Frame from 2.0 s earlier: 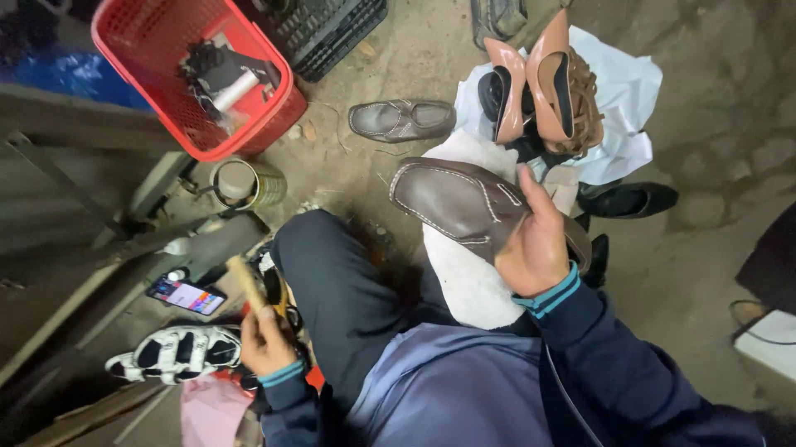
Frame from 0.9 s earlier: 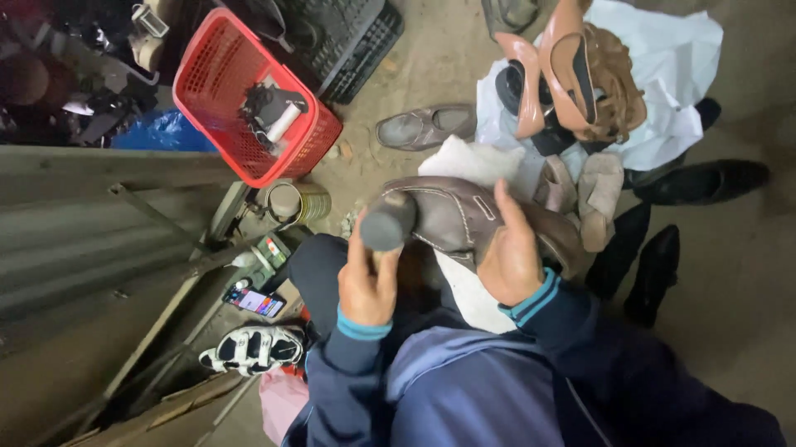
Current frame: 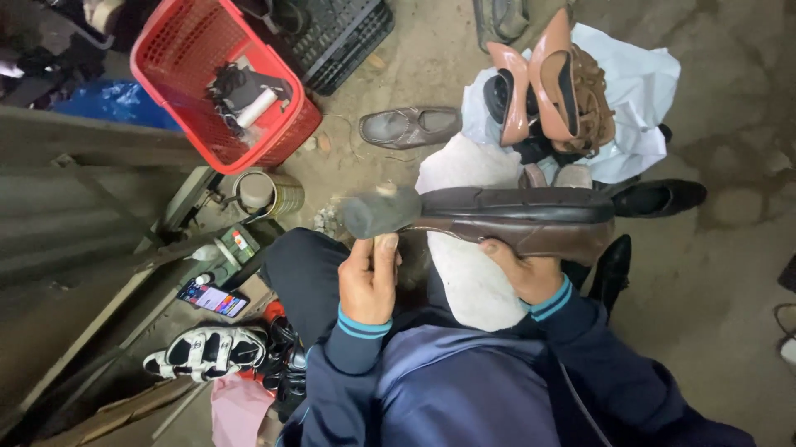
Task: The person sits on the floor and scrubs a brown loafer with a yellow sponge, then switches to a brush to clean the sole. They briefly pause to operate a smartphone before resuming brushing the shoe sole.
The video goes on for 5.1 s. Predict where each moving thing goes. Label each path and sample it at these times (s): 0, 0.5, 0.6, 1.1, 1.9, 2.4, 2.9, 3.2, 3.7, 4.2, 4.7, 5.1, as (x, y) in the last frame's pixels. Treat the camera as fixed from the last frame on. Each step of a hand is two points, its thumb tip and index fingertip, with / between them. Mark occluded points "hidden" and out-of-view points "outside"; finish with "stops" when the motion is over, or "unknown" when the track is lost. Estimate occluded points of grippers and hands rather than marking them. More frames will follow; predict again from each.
brown leather loafer with black sole: (500, 221) (517, 240) (510, 252) (486, 266) (511, 230) (508, 229) (507, 234) (512, 204) (487, 171) (476, 158) stops
wooden-handled mallet: (381, 215) (397, 246) (402, 253) (417, 261) (402, 187) (403, 156) (440, 154) (395, 151) (407, 169) (428, 202) (453, 242) (465, 248)
left hand: (386, 241)/(391, 231) (402, 275)/(404, 275) (407, 283)/(407, 271) (418, 285)/(416, 288) (397, 207)/(403, 229) (398, 178)/(405, 197) (430, 184)/(422, 194) (402, 186)/(405, 194) (414, 205)/(415, 204) (435, 230)/(432, 243) (448, 266)/(449, 268) (460, 274)/(457, 261)
right hand: (492, 240)/(499, 215) (553, 264)/(558, 230) (522, 228)/(528, 159) (489, 299)/(500, 229) (528, 241)/(528, 193) (523, 241)/(519, 189) (516, 242)/(515, 191) (509, 213)/(524, 166) (478, 167)/(504, 131) (476, 152)/(500, 126) (474, 156)/(504, 125) (479, 157)/(511, 126)

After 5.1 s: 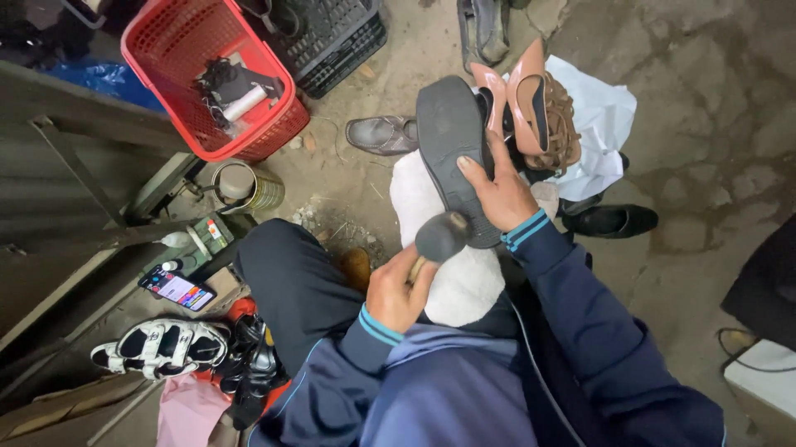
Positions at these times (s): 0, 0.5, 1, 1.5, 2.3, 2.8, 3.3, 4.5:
brown leather loafer with black sole: (458, 159) (455, 146) (456, 145) (449, 147) (458, 177) (478, 168) (482, 174) (493, 205)
wooden-handled mallet: (440, 238) (437, 228) (422, 227) (418, 220) (437, 243) (414, 219) (421, 233) (430, 190)
left hand: (434, 263)/(432, 251) (424, 254)/(422, 244) (415, 250)/(416, 241) (405, 250)/(407, 250) (430, 272)/(429, 263) (406, 252)/(400, 235) (413, 262)/(407, 248) (416, 223)/(396, 186)
right hand: (458, 155)/(488, 133) (454, 135)/(483, 113) (443, 132)/(476, 119) (465, 144)/(484, 130) (442, 119)/(466, 89) (519, 115)/(530, 114) (529, 133)/(531, 134) (499, 195)/(507, 170)

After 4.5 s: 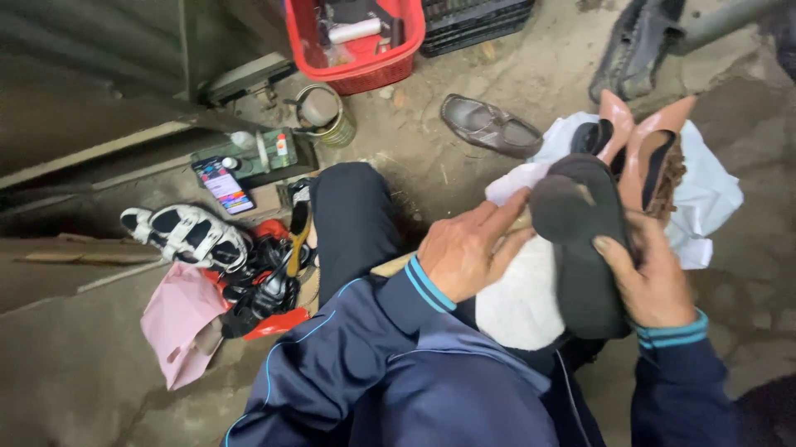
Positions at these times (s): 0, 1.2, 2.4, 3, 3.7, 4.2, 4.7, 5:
brown leather loafer with black sole: (590, 246) (565, 194) (609, 208) (621, 215) (618, 235) (611, 238) (594, 243) (594, 243)
wooden-handled mallet: (557, 210) (525, 200) (535, 252) (536, 239) (510, 203) (516, 211) (530, 222) (530, 215)
left hand: (523, 235)/(521, 190) (514, 232)/(508, 203) (511, 265)/(516, 240) (509, 259)/(513, 243) (504, 231)/(489, 244) (500, 242)/(502, 225) (519, 242)/(516, 213) (517, 240)/(516, 224)
right hand: (605, 240)/(620, 218) (594, 163)/(611, 153) (648, 201)/(628, 198) (662, 208)/(632, 216) (646, 232)/(620, 221) (641, 241)/(615, 225) (616, 286)/(629, 275) (583, 383)/(587, 364)

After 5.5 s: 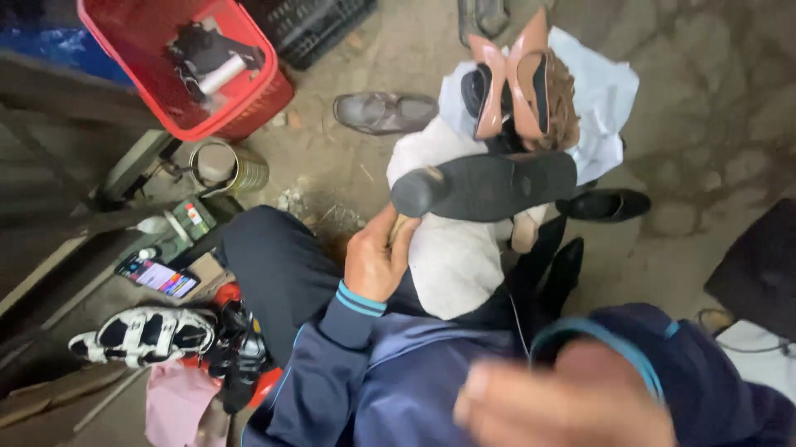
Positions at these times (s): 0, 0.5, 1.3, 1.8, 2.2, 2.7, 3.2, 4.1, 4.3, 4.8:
brown leather loafer with black sole: (495, 185) (481, 185) (481, 190) (478, 191) (479, 191) (479, 195) (475, 183) (455, 163) stops
wooden-handled mallet: (418, 194) (402, 180) (394, 173) (392, 166) (369, 160) (400, 183) (396, 170) (395, 188) (408, 191) (415, 198)
left hand: (410, 223)/(400, 201) (400, 210)/(390, 192) (381, 198)/(388, 213) (381, 190)/(389, 204) (377, 193)/(387, 203) (393, 209)/(392, 195) (389, 199)/(386, 200) (393, 222)/(391, 207) (401, 222)/(397, 206) (408, 230)/(402, 211)
right hand: (470, 294)/(479, 211) (446, 224)/(442, 143) (439, 218)/(450, 140) (440, 222)/(452, 144) (438, 218)/(453, 140) (446, 194)/(466, 120) (446, 157)/(481, 139) (420, 127)/(464, 118) stops

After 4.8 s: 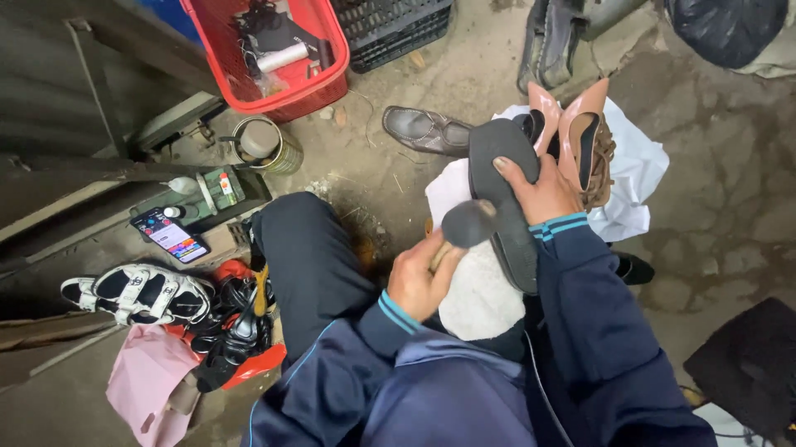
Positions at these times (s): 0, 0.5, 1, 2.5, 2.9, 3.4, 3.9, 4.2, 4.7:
brown leather loafer with black sole: (509, 205) (525, 207) (570, 218) (609, 269) (537, 301) (350, 181) (233, 110) (263, 92) (260, 70)
wooden-handled mallet: (468, 225) (474, 221) (287, 231) hidden hidden hidden (289, 224) stops
left hand: (460, 253)/(458, 234) (453, 245)/(452, 231) (280, 249)/(280, 247) (265, 354)/(261, 329) (437, 410)/(438, 328) (316, 305)/(290, 279) (244, 186)/(216, 182) (264, 149)/(239, 146) (257, 79)/(232, 71)
right hand: (494, 160)/(533, 161) (509, 160)/(551, 155) (569, 178)/(587, 178) (676, 250)/(644, 205) (650, 307)/(531, 289) (443, 197)/(432, 182) (433, 148)/(447, 142) (441, 156)/(453, 142) (452, 160)/(459, 152)

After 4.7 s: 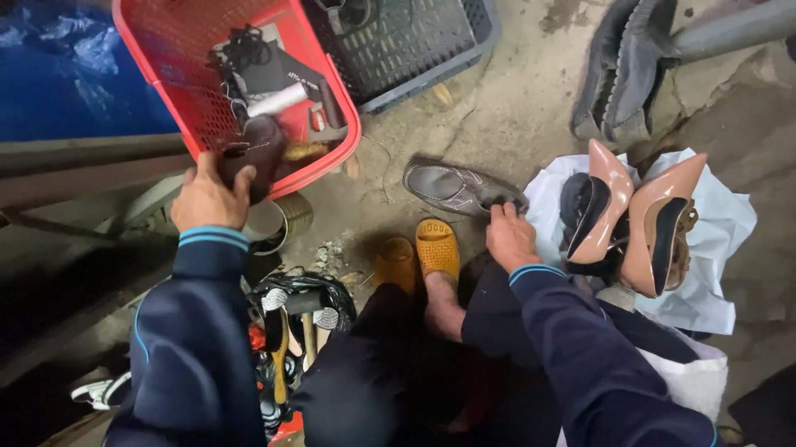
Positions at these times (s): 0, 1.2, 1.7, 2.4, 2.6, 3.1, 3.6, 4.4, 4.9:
brown leather loafer with black sole: (255, 155) (247, 176) stops
brown leather loafer with black sole: (465, 189) outside (604, 408) (626, 391) (622, 387) (605, 396) (612, 428) (604, 426) (616, 424)
wooden-handled mallet: (305, 304) hidden hidden (308, 302) (310, 300) (306, 300) (267, 372) outside (504, 379)
left hand: (252, 172)/(221, 163) (275, 445)/(279, 426) outside (321, 356)/(305, 345) (333, 356)/(309, 350) (328, 326)/(299, 307) outside/(321, 425) outside outside
right hand: (490, 226)/(497, 214) outside outside outside/(677, 424) outside/(681, 430) outside/(654, 425) outside/(658, 434) outside/(643, 428) outside/(664, 437)

